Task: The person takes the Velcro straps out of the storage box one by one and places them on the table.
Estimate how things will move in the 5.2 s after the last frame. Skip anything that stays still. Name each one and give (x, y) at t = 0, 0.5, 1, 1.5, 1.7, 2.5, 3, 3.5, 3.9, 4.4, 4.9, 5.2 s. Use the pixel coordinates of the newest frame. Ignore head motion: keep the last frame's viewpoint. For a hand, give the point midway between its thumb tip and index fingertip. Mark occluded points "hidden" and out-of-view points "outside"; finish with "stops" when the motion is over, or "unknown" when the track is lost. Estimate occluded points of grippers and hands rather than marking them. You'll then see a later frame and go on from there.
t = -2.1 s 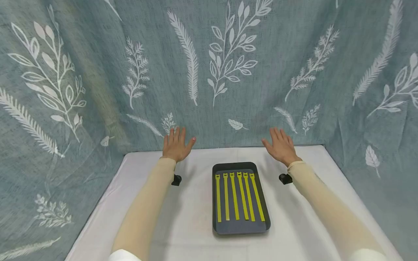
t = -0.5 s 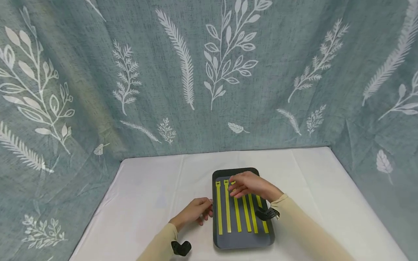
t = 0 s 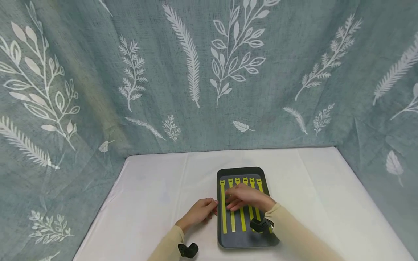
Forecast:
yellow Velcro strap: (223, 207) (221, 207) (220, 207) (220, 208) (222, 207) (225, 199) (239, 187) (258, 177) (277, 179) (281, 194) (281, 200) (282, 200)
right hand: (216, 190) (213, 194) (209, 198) (209, 196) (210, 196) (215, 187) (228, 176) (247, 168) (264, 169) (269, 185) (270, 191) (271, 193)

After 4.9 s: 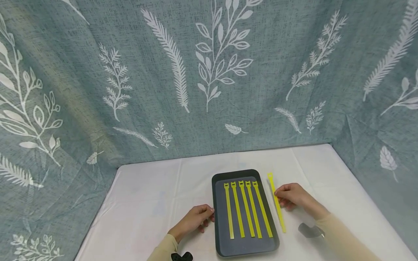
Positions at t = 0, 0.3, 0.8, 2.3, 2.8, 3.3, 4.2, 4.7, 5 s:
yellow Velcro strap: (229, 210) (229, 210) (229, 210) (229, 210) (229, 210) (228, 212) (220, 216) stops
right hand: (266, 193) (267, 195) (267, 195) (229, 179) (222, 193) (219, 199) (211, 204) stops

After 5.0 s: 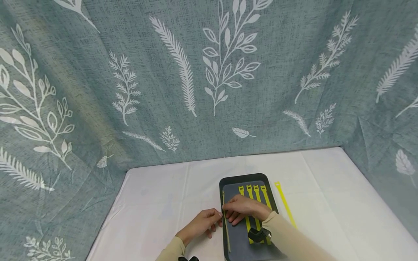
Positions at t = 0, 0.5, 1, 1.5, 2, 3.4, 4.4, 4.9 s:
yellow Velcro strap: (225, 220) (224, 220) (226, 220) (226, 218) (228, 210) (260, 182) (290, 188) (292, 192)
right hand: (215, 209) (214, 209) (214, 207) (215, 205) (215, 195) (248, 169) (274, 174) (278, 180)

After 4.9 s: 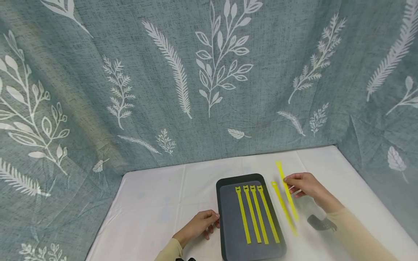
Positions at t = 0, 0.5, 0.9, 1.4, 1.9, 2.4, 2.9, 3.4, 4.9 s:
yellow Velcro strap: (287, 191) (290, 199) (292, 203) stops
right hand: (273, 179) (276, 188) (278, 192) (279, 194) (279, 194) (277, 188) (265, 182) (261, 183) (255, 187)

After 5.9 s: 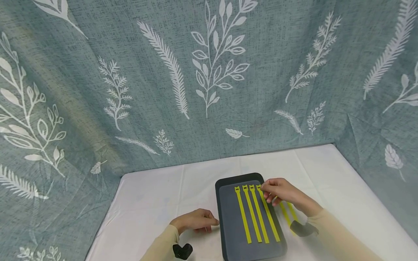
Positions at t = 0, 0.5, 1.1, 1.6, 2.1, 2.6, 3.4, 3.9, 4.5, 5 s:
yellow Velcro strap: (243, 214) (243, 214) (243, 214) (243, 214) (237, 215) (233, 215) (225, 217) (223, 217) stops
right hand: (251, 187) (245, 191) (237, 197) (234, 201) (228, 203) (224, 201) (216, 206) (214, 206) stops

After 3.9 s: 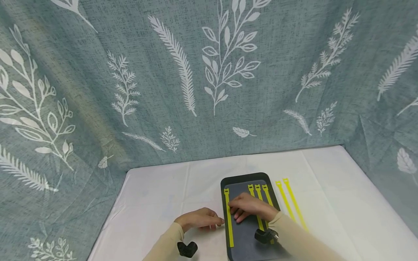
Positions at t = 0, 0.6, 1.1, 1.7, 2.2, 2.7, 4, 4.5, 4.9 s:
yellow Velcro strap: (229, 217) (228, 218) (227, 217) (226, 217) (225, 217) (226, 217) (237, 205) (246, 199) (255, 190)
right hand: (220, 205) (218, 207) (217, 206) (215, 205) (215, 205) (215, 206) (225, 193) (235, 187) (244, 180)

